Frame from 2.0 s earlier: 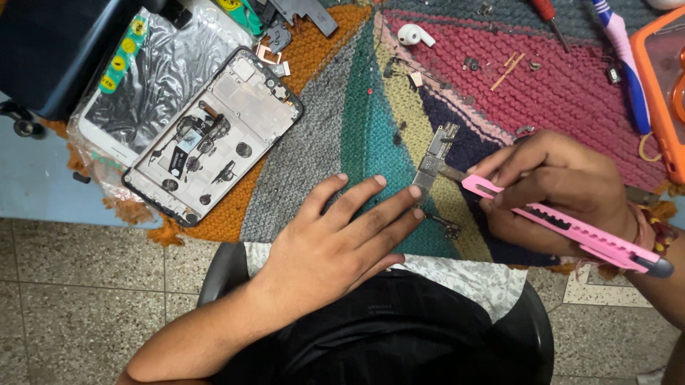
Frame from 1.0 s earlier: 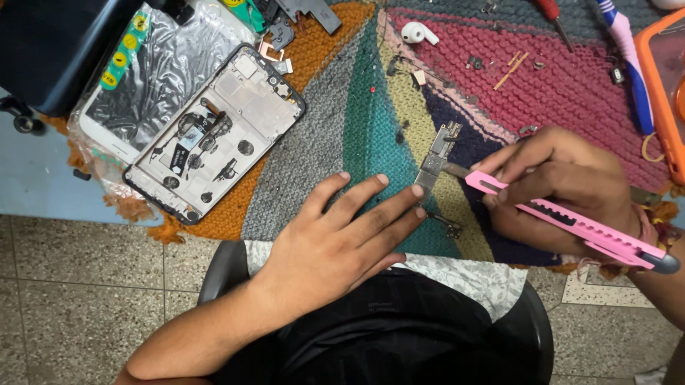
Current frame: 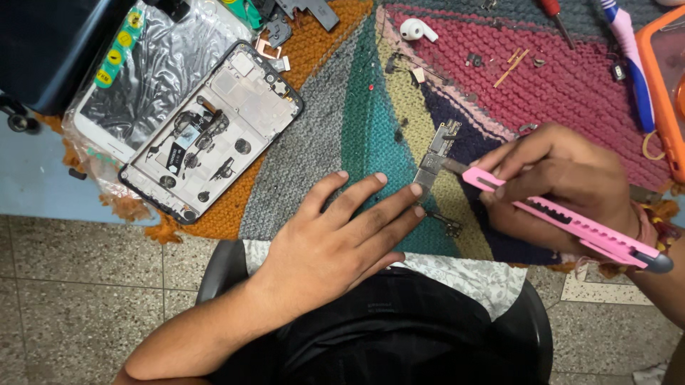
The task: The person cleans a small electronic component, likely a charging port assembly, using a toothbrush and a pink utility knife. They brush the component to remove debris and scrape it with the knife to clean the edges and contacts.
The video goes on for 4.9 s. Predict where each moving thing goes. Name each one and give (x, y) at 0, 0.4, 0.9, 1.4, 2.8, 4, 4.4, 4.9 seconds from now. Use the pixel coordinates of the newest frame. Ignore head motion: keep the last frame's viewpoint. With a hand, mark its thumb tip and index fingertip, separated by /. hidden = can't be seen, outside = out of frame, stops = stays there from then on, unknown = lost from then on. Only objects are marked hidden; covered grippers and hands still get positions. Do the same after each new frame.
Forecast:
pink utility knife: (563, 216) (563, 215) (558, 214) (545, 210) (533, 239) (493, 247) (536, 237) (522, 246)
right hand: (486, 208)/(509, 198) (487, 207)/(506, 195) (483, 204)/(500, 194) (477, 204)/(491, 194) (481, 233)/(483, 223) (461, 218)/(464, 220) (494, 237)/(490, 225) (491, 243)/(477, 232)

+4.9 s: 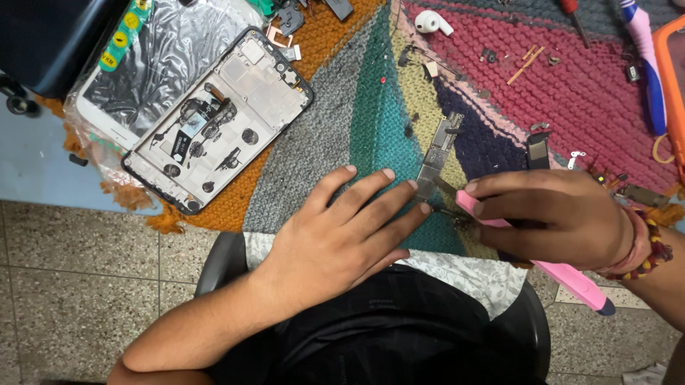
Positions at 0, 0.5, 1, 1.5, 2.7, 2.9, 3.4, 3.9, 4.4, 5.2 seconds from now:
pink utility knife: (527, 246) (511, 251) (516, 252) (510, 250) (514, 249) (512, 249) (511, 250) (513, 250) (506, 247) (556, 217)
right hand: (495, 242)/(482, 231) (477, 241)/(473, 230) (482, 247)/(476, 231) (478, 240)/(472, 231) (482, 244)/(472, 234) (477, 242)/(469, 232) (476, 239)/(469, 231) (481, 242)/(471, 235) (482, 240)/(472, 230) (483, 209)/(497, 198)

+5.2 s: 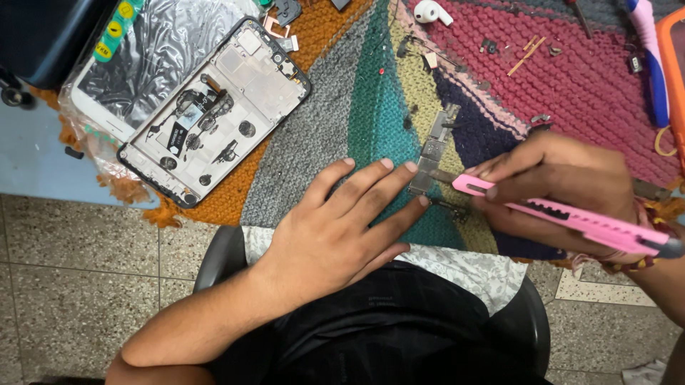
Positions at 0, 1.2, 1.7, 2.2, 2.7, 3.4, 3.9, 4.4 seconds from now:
pink utility knife: (559, 213) (591, 48) stops
blue and pink toothbrush: (648, 40) (648, 40) (648, 40) (648, 40) (619, 41) (508, 209) (517, 166) (521, 167)
small phone circuit board: (433, 149) (445, 166) (436, 168) (427, 171) (426, 165) stops
small thin dark phone part: hidden hidden hidden (400, 74) (376, 90) stops
left hand: (404, 248)/(422, 200) (426, 277)/(430, 204) (475, 161)/(475, 129) (379, 102)/(385, 75) (406, 228)/(410, 203) (406, 221)/(404, 208) stops
right hand: (484, 205)/(499, 194) outside (668, 116)/outside (682, 147)/outside (629, 93)/(660, 61) (529, 233)/(516, 204) (537, 188)/(528, 160) (546, 193)/(532, 160)

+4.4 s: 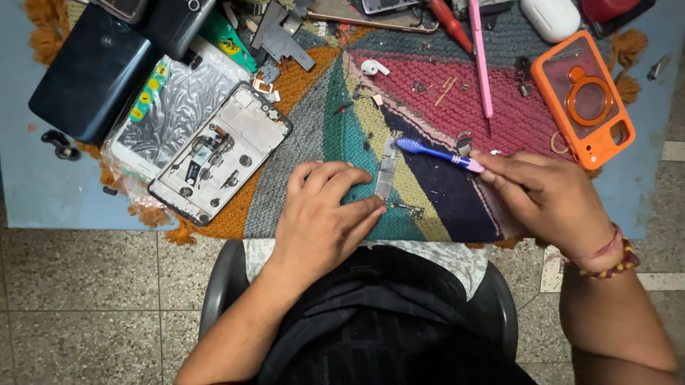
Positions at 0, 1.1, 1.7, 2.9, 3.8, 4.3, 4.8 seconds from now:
blue and pink toothbrush: (473, 166) (466, 181) (460, 198) (460, 194) (511, 135) (555, 127) (529, 112)
left hand: (381, 215)/(378, 204) (382, 215)/(378, 203) (382, 214)/(379, 202) (381, 213)/(375, 204) (384, 213)/(372, 201) (383, 183)/(384, 155) (381, 188)/(391, 166)
right hand: (494, 182)/(478, 157) (474, 196)/(460, 174) (471, 213)/(452, 192) (473, 211)/(450, 189) (521, 151)/(523, 132) (561, 144)/(568, 123) (481, 126)/(500, 97)

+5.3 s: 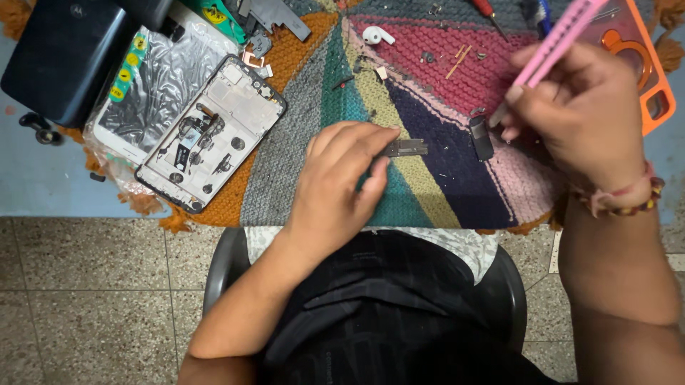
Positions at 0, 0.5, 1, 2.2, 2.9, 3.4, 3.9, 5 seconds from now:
pink utility knife: (551, 48) (500, 224) (480, 225) (466, 221) (459, 229) stops
left hand: (388, 165)/(393, 132) (371, 203)/(365, 160) (403, 214)/(399, 162) unknown
right hand: (512, 89)/(515, 67) (447, 200)/(462, 190) (432, 194)/(442, 195) (429, 202)/(433, 193) (432, 207)/(432, 203) (426, 201)/(428, 201) (428, 204)/(430, 201) (429, 203)/(433, 196)

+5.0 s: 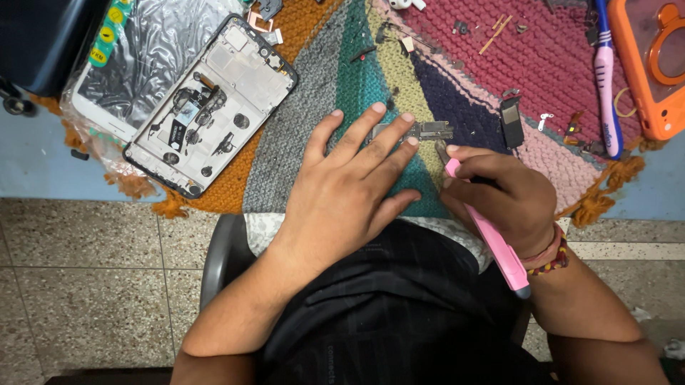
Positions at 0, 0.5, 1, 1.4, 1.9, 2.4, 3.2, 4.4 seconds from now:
right hand: (443, 190)/(450, 183) (446, 182)/(455, 184) (441, 193)/(442, 186) (437, 190)/(438, 185) (433, 188)/(435, 185) (438, 191)/(440, 185) (440, 190)/(445, 185) (444, 196)/(453, 178)

